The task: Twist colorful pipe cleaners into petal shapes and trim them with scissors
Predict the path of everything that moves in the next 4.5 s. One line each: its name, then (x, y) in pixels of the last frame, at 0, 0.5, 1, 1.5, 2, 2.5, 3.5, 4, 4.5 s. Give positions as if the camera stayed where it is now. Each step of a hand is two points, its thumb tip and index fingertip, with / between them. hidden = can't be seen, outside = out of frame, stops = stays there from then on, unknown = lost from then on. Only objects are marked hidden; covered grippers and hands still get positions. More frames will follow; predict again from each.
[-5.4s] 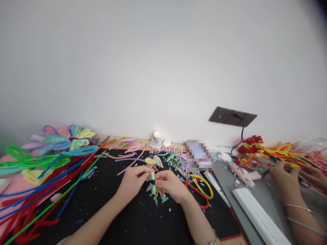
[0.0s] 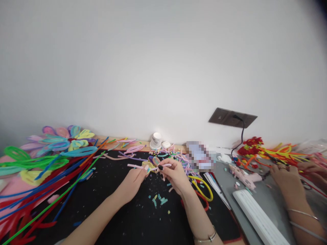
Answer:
yellow and blue pipe cleaner petal: (148, 169) (155, 189) (155, 182) (154, 174) (154, 179) (154, 174) (150, 172) (152, 174) (151, 174)
light pink pipe cleaner: (147, 167) (151, 178) (159, 174) (160, 168) (160, 171) (160, 168) (159, 168) (159, 168) (157, 170)
left hand: (147, 168)/(144, 180) (156, 187)/(160, 192) (157, 179)/(161, 182) (154, 173)/(156, 181) (155, 178)/(159, 182) (154, 174)/(158, 180) (150, 168)/(149, 180) (151, 171)/(150, 183) (150, 172)/(149, 183)
right hand: (161, 168)/(160, 166) (156, 183)/(153, 179) (162, 166)/(165, 167) (168, 159)/(170, 163) (165, 162)/(168, 164) (166, 160)/(168, 163) (158, 169)/(155, 166) (157, 170)/(155, 174) (158, 168)/(158, 170)

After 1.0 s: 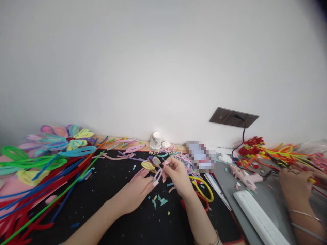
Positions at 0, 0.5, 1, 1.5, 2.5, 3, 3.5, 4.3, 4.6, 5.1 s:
yellow and blue pipe cleaner petal: (155, 183) (153, 174) (153, 179) (153, 175) (149, 173) (151, 175) (151, 175) hidden hidden hidden
light pink pipe cleaner: (159, 175) (160, 168) (159, 171) (159, 169) (159, 168) (159, 169) (156, 171) (159, 168) (158, 168) (156, 168)
left hand: (157, 180)/(161, 183) (154, 174)/(155, 182) (154, 178)/(159, 183) (154, 174)/(158, 181) (150, 169)/(148, 180) (151, 172)/(149, 184) (150, 172)/(149, 183) (153, 173)/(150, 185) (152, 174)/(150, 185) (154, 178)/(154, 190)
right hand: (162, 167)/(164, 168) (168, 160)/(170, 163) (165, 162)/(168, 165) (166, 160)/(168, 163) (157, 170)/(155, 166) (156, 170)/(155, 174) (158, 169)/(158, 171) (155, 173)/(155, 174) (154, 173)/(155, 176) (158, 175)/(158, 179)

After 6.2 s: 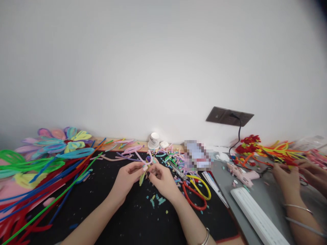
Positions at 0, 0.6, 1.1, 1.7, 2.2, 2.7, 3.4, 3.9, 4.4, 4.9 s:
yellow and blue pipe cleaner petal: (143, 176) (145, 178) (148, 178) (146, 178) (152, 183) (152, 170) (151, 169) stops
light pink pipe cleaner: (145, 164) (145, 164) (146, 164) (143, 169) (146, 184) (149, 184) (149, 182) (149, 179) stops
left hand: (147, 169)/(147, 166) (148, 169)/(146, 168) (149, 170)/(148, 168) (148, 169)/(151, 164) (151, 174)/(151, 173) (150, 173)/(146, 178) (150, 171)/(146, 177) (150, 171)/(145, 177) stops
right hand: (150, 175)/(149, 175) (148, 178)/(148, 174) (151, 177)/(150, 174) (154, 172)/(152, 171) (156, 171)/(156, 170) (152, 173)/(152, 169) (153, 168)/(155, 171) (162, 161)/(163, 167) (162, 163)/(162, 164) (167, 157)/(164, 164)

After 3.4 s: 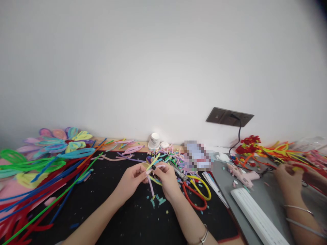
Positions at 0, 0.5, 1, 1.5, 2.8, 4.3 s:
yellow and blue pipe cleaner petal: (152, 169) (152, 168) (152, 168) (151, 167) (150, 164) (146, 165)
light pink pipe cleaner: (150, 182) (150, 179) (149, 178) (149, 179) (153, 166) (150, 166)
right hand: (154, 168)/(155, 171) (162, 161)/(164, 167) (163, 163)/(163, 164) (167, 158)/(164, 164) (162, 162)/(163, 167) (156, 168)/(158, 164)

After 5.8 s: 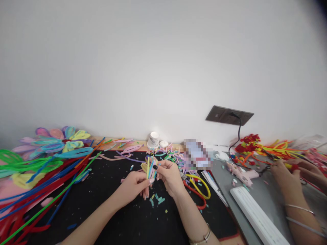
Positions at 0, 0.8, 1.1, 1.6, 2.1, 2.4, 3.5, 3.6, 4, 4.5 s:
yellow and blue pipe cleaner petal: (150, 169) (149, 170) (151, 171) (152, 177) (154, 176) (151, 169) stops
light pink pipe cleaner: (153, 172) (153, 172) (153, 174) (154, 183) (155, 178) (151, 171) stops
left hand: (155, 180)/(148, 191) (154, 179)/(148, 192) (154, 181)/(149, 192) (155, 187)/(148, 198) (152, 182)/(146, 191) (147, 170)/(150, 169) (146, 171)/(151, 169) (146, 170)/(149, 172) (145, 170)/(147, 173) (147, 171)/(150, 175)
right hand: (155, 166)/(157, 167) (151, 171)/(154, 176) (153, 168)/(154, 172) (154, 175)/(154, 175) (158, 167)/(160, 168) (158, 164)/(160, 166) (155, 166)/(156, 170) (154, 166)/(155, 171) (153, 168)/(154, 170) (153, 168)/(156, 168)

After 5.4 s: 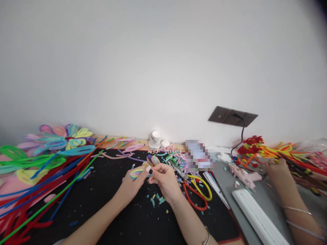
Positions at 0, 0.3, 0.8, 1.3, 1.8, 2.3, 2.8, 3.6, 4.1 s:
left hand: (149, 168)/(147, 178) (147, 167)/(141, 182) (145, 167)/(140, 181) (149, 166)/(141, 181) (147, 171)/(146, 182) stops
right hand: (150, 170)/(152, 171) (150, 169)/(152, 171) (149, 168)/(150, 179) (150, 172)/(147, 179) (149, 168)/(150, 186) (149, 172)/(155, 180) stops

